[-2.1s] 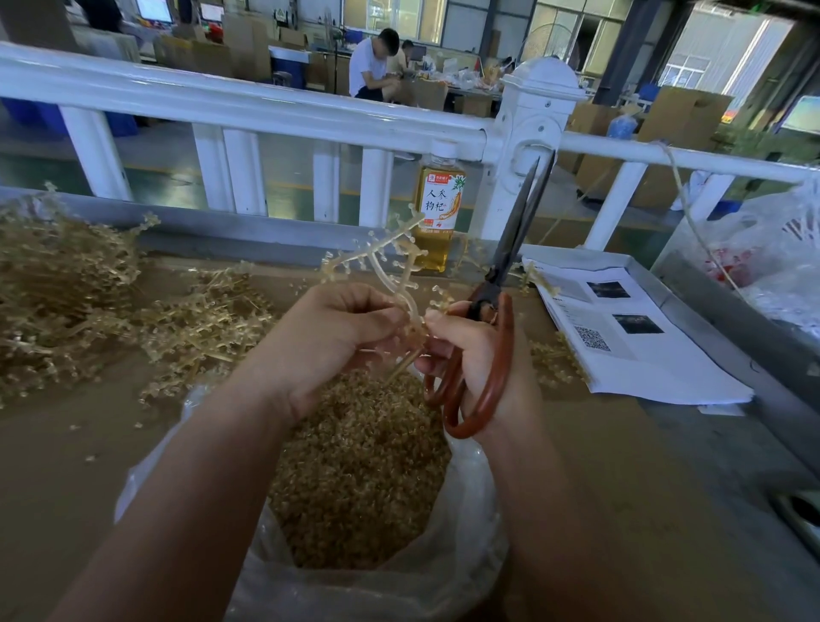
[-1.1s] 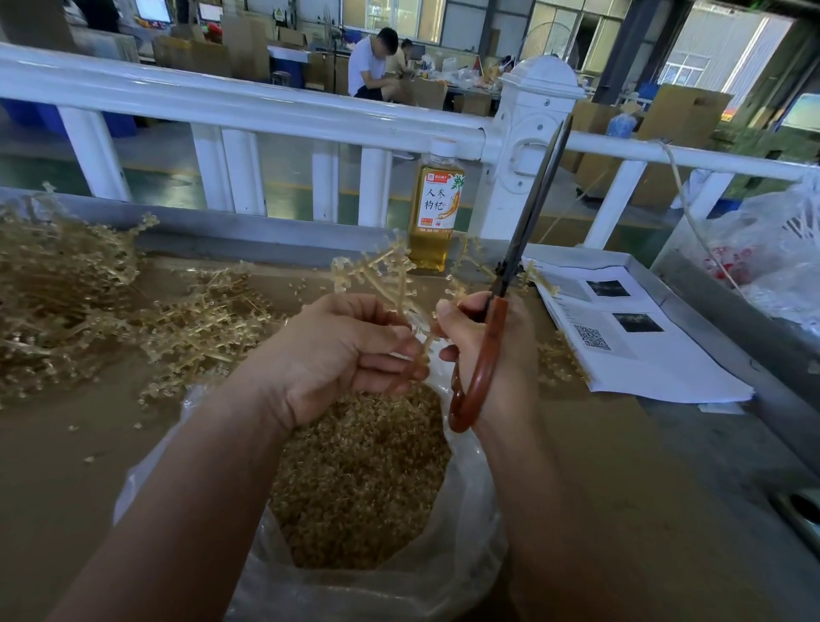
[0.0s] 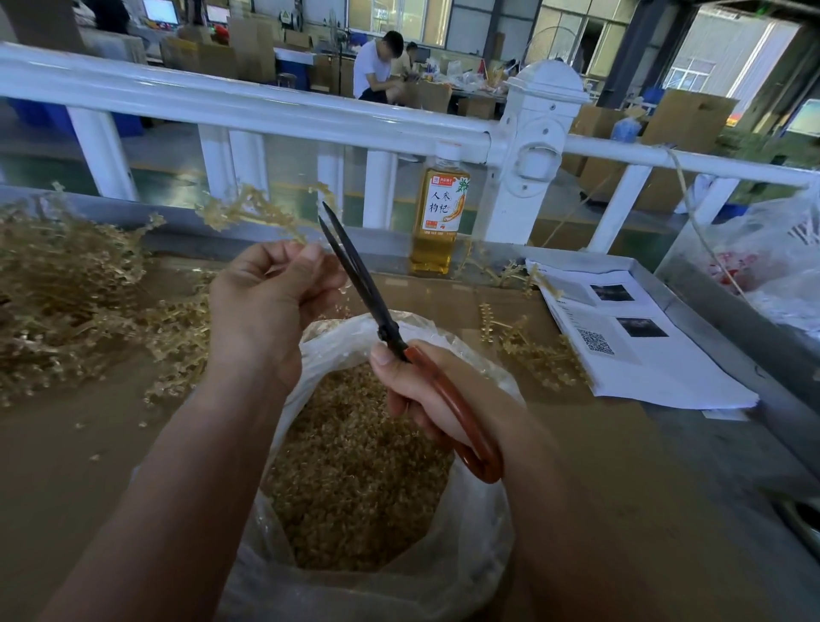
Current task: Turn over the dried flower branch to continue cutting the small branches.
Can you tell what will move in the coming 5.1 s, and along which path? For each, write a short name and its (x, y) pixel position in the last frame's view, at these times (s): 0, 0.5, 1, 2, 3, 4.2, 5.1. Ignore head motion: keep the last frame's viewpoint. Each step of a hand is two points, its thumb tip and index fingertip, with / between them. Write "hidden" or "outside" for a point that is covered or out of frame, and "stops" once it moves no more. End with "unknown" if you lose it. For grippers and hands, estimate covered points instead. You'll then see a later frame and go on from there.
red-handled scissors: (397, 344) (393, 352) (400, 342) (395, 343) (398, 338) (431, 319) (469, 295)
golden dried flower branch: (275, 221) (292, 212) (324, 225) (320, 226) (323, 227) (350, 279) (400, 305)
left hand: (319, 244)/(310, 251) (320, 250)/(310, 255) (347, 269)/(350, 270) (346, 271)/(343, 272) (354, 281)/(350, 273) (356, 298)/(353, 299) (412, 344)/(409, 345)
right hand: (361, 337)/(379, 384) (359, 347)/(387, 398) (364, 333)/(384, 385) (376, 345)/(372, 379) (375, 333)/(377, 375) (380, 319)/(405, 349) (394, 323)/(426, 318)

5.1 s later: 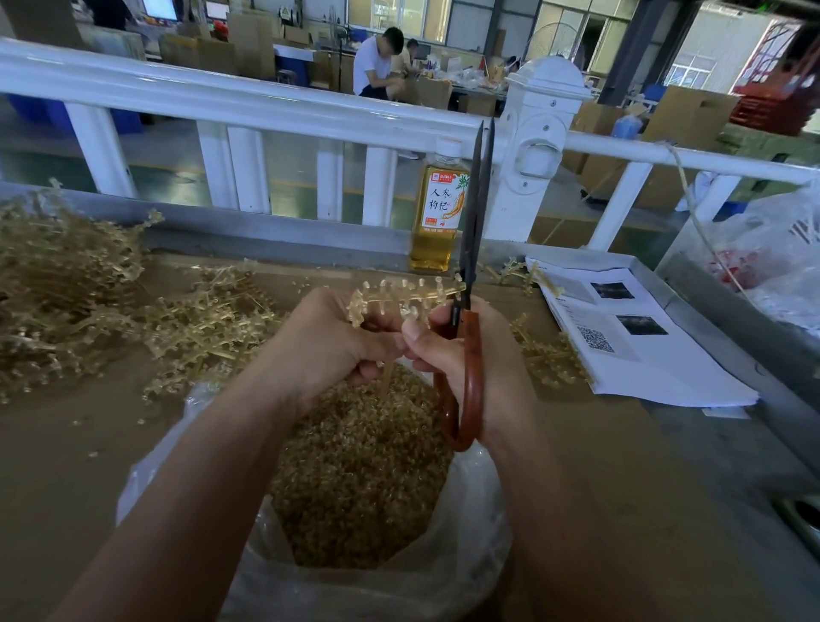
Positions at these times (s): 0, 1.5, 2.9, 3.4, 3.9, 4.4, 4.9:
red-handled scissors: (466, 295) (463, 293) (473, 284) (473, 283) (473, 282) (471, 286) (483, 286)
golden dried flower branch: (397, 305) (395, 332) (399, 307) (406, 304) (401, 301) (384, 305) (396, 309)
left hand: (409, 344)/(406, 345) (407, 319)/(437, 350) (399, 324)/(416, 337) (400, 306)/(435, 310) (408, 315)/(434, 303) (378, 368)/(392, 359) (409, 320)/(411, 339)
right hand: (391, 323)/(423, 318) (398, 322)/(429, 315) (432, 301)/(441, 296) unknown

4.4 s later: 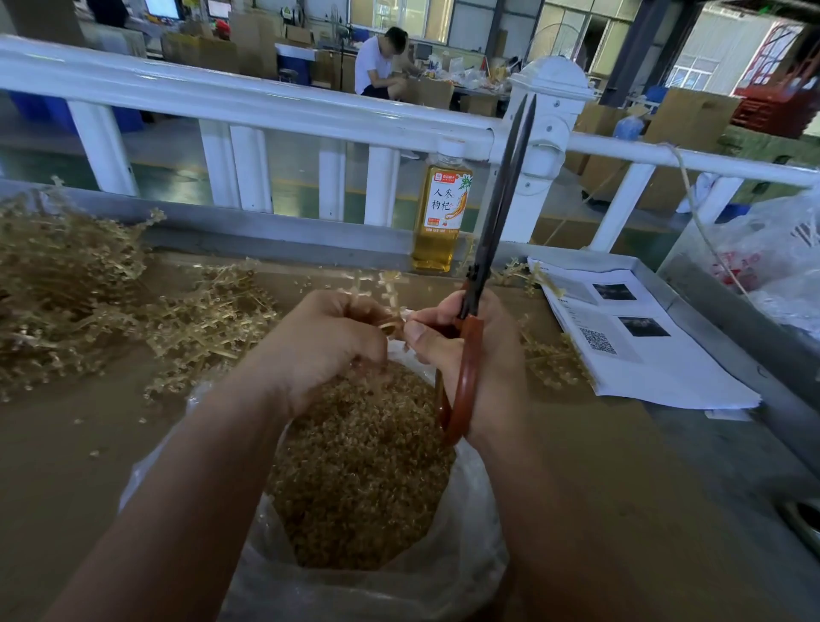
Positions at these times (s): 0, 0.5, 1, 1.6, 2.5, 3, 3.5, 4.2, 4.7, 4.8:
red-handled scissors: (475, 287) (488, 287) (479, 291) (422, 326) (403, 338) (405, 343) (406, 341) (414, 332) stops
golden dried flower branch: (388, 305) (401, 309) (400, 287) (350, 258) (346, 277) (349, 283) (350, 281) (366, 279) (372, 278) (372, 277)
left hand: (382, 369)/(396, 360) (413, 321)/(416, 339) (400, 288)/(411, 309) (361, 260)/(365, 273) (349, 262)/(345, 277) (354, 262)/(347, 280) (351, 256)/(346, 275) (363, 274)/(365, 278) (371, 278)/(374, 278) (369, 277)/(372, 276)
right hand: (399, 333)/(433, 314) (413, 321)/(450, 306) (403, 311)/(435, 313) (393, 311)/(399, 365) (381, 341)/(397, 389) (374, 340)/(398, 380) (381, 336)/(378, 380) (383, 323)/(407, 380) (408, 333)/(400, 382) unknown

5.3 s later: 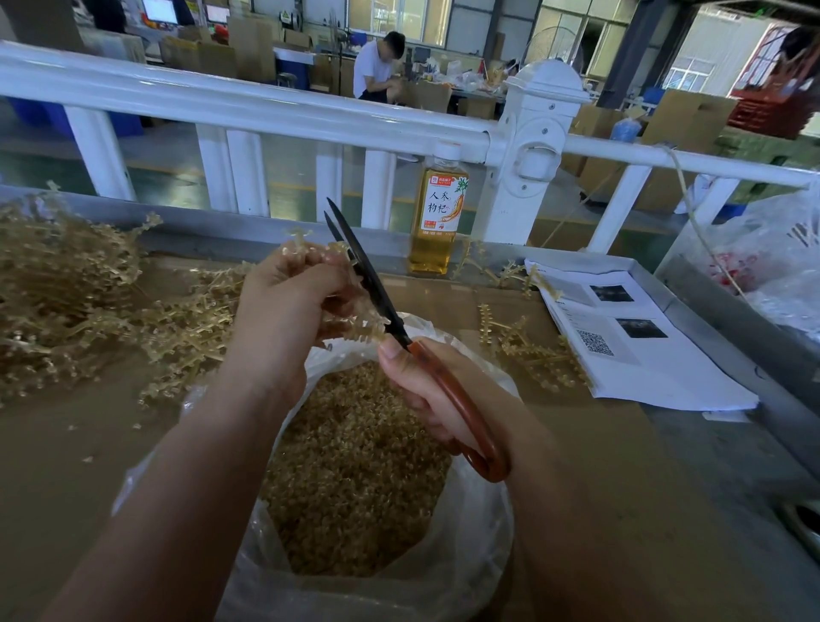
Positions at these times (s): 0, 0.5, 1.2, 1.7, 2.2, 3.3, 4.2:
red-handled scissors: (401, 336) (398, 333) (398, 333) (395, 334) (393, 336) (391, 336) (443, 309)
golden dried flower branch: (348, 292) (348, 290) (350, 292) (347, 295) (329, 308) (335, 323) (353, 370)
left hand: (347, 276)/(349, 266) (342, 257)/(351, 269) (346, 263)/(352, 274) (341, 264)/(347, 272) (336, 256)/(337, 264) (338, 267)/(342, 281) (393, 329)/(382, 354)
right hand: (392, 312)/(399, 368) (367, 333)/(392, 385) (364, 332)/(393, 388) unknown

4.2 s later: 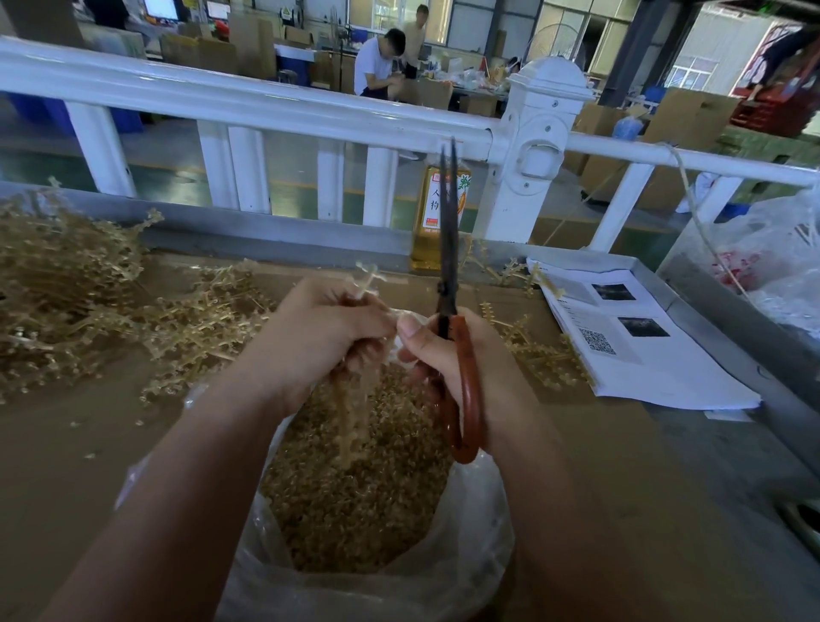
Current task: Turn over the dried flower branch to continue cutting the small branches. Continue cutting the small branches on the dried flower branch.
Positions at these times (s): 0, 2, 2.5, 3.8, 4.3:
red-handled scissors: (448, 305) (389, 347) (394, 344) stops
golden dried flower branch: (359, 365) (322, 324) (326, 329) (335, 331) (341, 331)
left hand: (398, 325)/(388, 350) (321, 267)/(322, 276) (334, 273)/(332, 284) (344, 279)/(353, 289) (348, 272)/(354, 289)
right hand: (387, 312)/(406, 335) (345, 379)/(368, 377) (357, 352)/(378, 373) (358, 344)/(384, 380) (361, 336)/(379, 380)

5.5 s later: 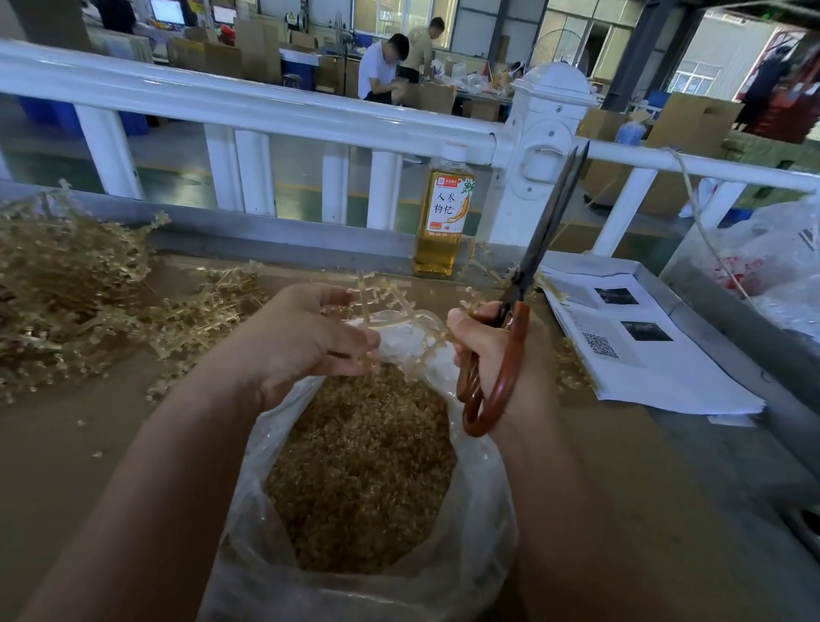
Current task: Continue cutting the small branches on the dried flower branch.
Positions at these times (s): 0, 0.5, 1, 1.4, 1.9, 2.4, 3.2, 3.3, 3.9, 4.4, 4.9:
red-handled scissors: (515, 295) (533, 291) (555, 290) (552, 289) (546, 292) (494, 306) (397, 343) (393, 346) (388, 353) stops
golden dried flower branch: (404, 323) (419, 309) (423, 317) (423, 312) (422, 312) (365, 251) (309, 228) (305, 211) (350, 222) (337, 220) (368, 255)
left hand: (379, 353)/(373, 303) (370, 352)/(377, 336) (385, 361)/(385, 369) (367, 361)/(378, 361) (368, 350)/(379, 362) (344, 286)/(354, 296) (340, 267)/(349, 274) (318, 258)/(326, 264) (318, 265)/(319, 263) (327, 270)/(330, 272) (322, 274)/(326, 276)
right hand: (441, 307)/(468, 309) (459, 298)/(485, 307) (478, 297)/(503, 304) (479, 296)/(494, 299) (473, 299)/(498, 308) (458, 283)/(447, 322) (362, 336)/(374, 397) (360, 333)/(369, 391) (357, 345)/(369, 390) (355, 342)/(371, 385) (357, 344)/(370, 404)

